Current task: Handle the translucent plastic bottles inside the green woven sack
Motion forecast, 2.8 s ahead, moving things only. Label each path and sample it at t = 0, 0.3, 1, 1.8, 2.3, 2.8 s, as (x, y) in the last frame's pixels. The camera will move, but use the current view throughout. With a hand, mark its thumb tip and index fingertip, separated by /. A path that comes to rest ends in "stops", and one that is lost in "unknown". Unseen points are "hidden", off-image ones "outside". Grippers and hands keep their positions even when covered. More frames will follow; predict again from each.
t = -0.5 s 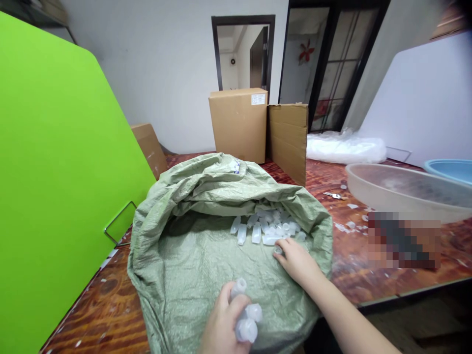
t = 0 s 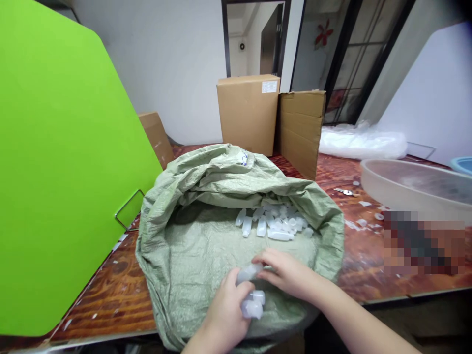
bunch of translucent plastic bottles: (253, 305) (253, 310) (244, 299) (239, 297) (244, 297) (243, 297)
left hand: (246, 308)/(257, 293) (247, 310)/(256, 303) (239, 310)/(251, 306) (236, 316)/(247, 303) (239, 316)/(247, 305) (239, 313)/(248, 307)
right hand: (259, 277)/(252, 267) (262, 282)/(248, 277) (258, 279)/(251, 276) (253, 279)/(251, 282) (254, 271)/(256, 277) (252, 265)/(255, 275)

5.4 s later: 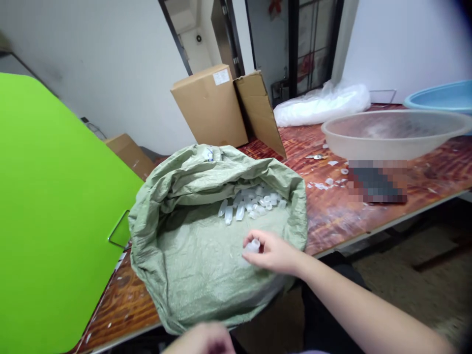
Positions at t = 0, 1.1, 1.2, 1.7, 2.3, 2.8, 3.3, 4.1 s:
translucent plastic bottle: (251, 248) (230, 261) (228, 261) (224, 275) (228, 275) (227, 271) (225, 279) (216, 262)
left hand: (239, 338)/(240, 321) (238, 270)/(238, 260) (236, 273)/(238, 265) (229, 282)/(239, 284) (239, 287)/(239, 282) (237, 279)/(236, 280) (240, 287)/(237, 290) (221, 263)/(230, 258)
right hand: (246, 256)/(247, 250) (229, 252)/(226, 245) (231, 258)/(229, 251) (243, 268)/(231, 270) (236, 274)/(235, 270) (236, 272)/(228, 258) (227, 279)/(238, 272) (213, 192)/(209, 188)

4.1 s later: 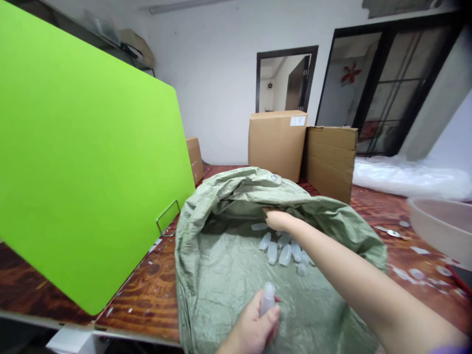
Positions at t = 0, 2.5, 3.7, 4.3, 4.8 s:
translucent plastic bottle: (268, 300) (255, 239) (265, 241) (270, 244) (270, 244)
left hand: (276, 305)/(277, 303) (257, 246)/(258, 237) (277, 260)/(277, 251) (272, 253)/(277, 242) (267, 249)/(272, 239)
right hand: (266, 216)/(261, 210) (311, 226)/(316, 224) (289, 257)/(275, 250) (284, 249)/(279, 238) (281, 247)/(279, 244)

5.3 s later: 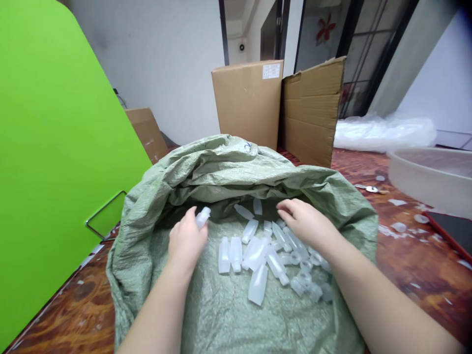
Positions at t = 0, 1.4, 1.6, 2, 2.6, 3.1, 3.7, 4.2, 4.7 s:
translucent plastic bottle: (201, 218) (188, 233) stops
translucent plastic bottle: (205, 214) (193, 240) stops
translucent plastic bottle: (224, 256) (243, 239) (244, 244) (243, 248) (241, 247) (239, 241) (211, 223) hidden hidden
translucent plastic bottle: (236, 254) (236, 254) (236, 254) (236, 254) (236, 254) (236, 254) (236, 254) (237, 258) (236, 233)
small translucent bottle cap: hidden hidden hidden hidden hidden hidden hidden (266, 227) (263, 216)
left hand: (205, 222)/(198, 209) (251, 250)/(249, 241) (237, 256)/(250, 243) (240, 256)/(254, 246) (236, 254)/(250, 240) (235, 250)/(246, 237) (215, 232)/(206, 226) (227, 257)/(242, 251) (231, 239)/(235, 234)
right hand: (279, 211)/(276, 210) (258, 232)/(252, 221) (257, 249)/(245, 242) (247, 252)/(247, 248) (248, 247)/(246, 243) (247, 250)/(241, 235) (265, 216)/(264, 218) (263, 229)/(265, 225) (259, 221)/(258, 215)

